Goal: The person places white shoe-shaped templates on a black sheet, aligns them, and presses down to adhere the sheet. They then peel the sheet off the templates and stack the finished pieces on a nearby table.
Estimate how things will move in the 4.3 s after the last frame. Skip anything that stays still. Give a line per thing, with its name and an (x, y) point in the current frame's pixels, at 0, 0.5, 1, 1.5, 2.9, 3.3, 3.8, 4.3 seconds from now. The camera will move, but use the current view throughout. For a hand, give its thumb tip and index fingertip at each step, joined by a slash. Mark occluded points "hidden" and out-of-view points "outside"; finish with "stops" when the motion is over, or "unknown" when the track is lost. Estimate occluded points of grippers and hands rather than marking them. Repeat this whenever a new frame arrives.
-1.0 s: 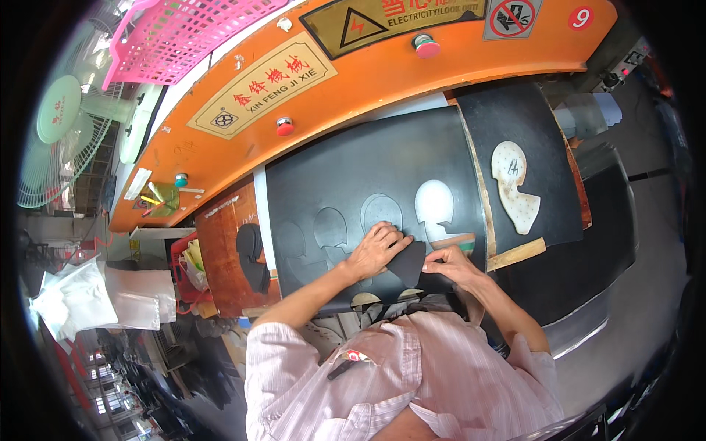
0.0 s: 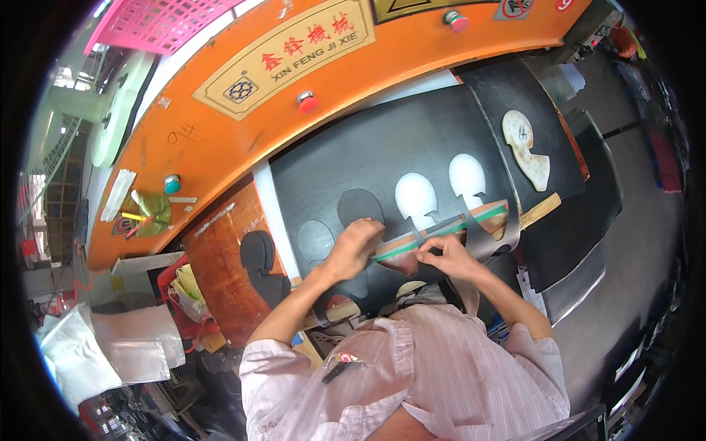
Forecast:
bunch of black shoe-shaped cutouts: (360, 226) (307, 245) (334, 268) (201, 255) (266, 277) (267, 288) stops
left hand: (375, 239)/(378, 224) (329, 260)/(326, 236) (344, 279)/(348, 256) (215, 239)/(235, 227) (309, 278)/(267, 280) (328, 277)/(302, 274) (410, 242)/(390, 231) (384, 242)/(367, 243)
right hand: (422, 257)/(425, 257) (367, 281)/(365, 275) (371, 275)/(371, 277) (336, 262)/(328, 228) (272, 253)/(264, 236) (312, 194)/(306, 180) (481, 133)/(495, 127) (513, 152)/(523, 141)

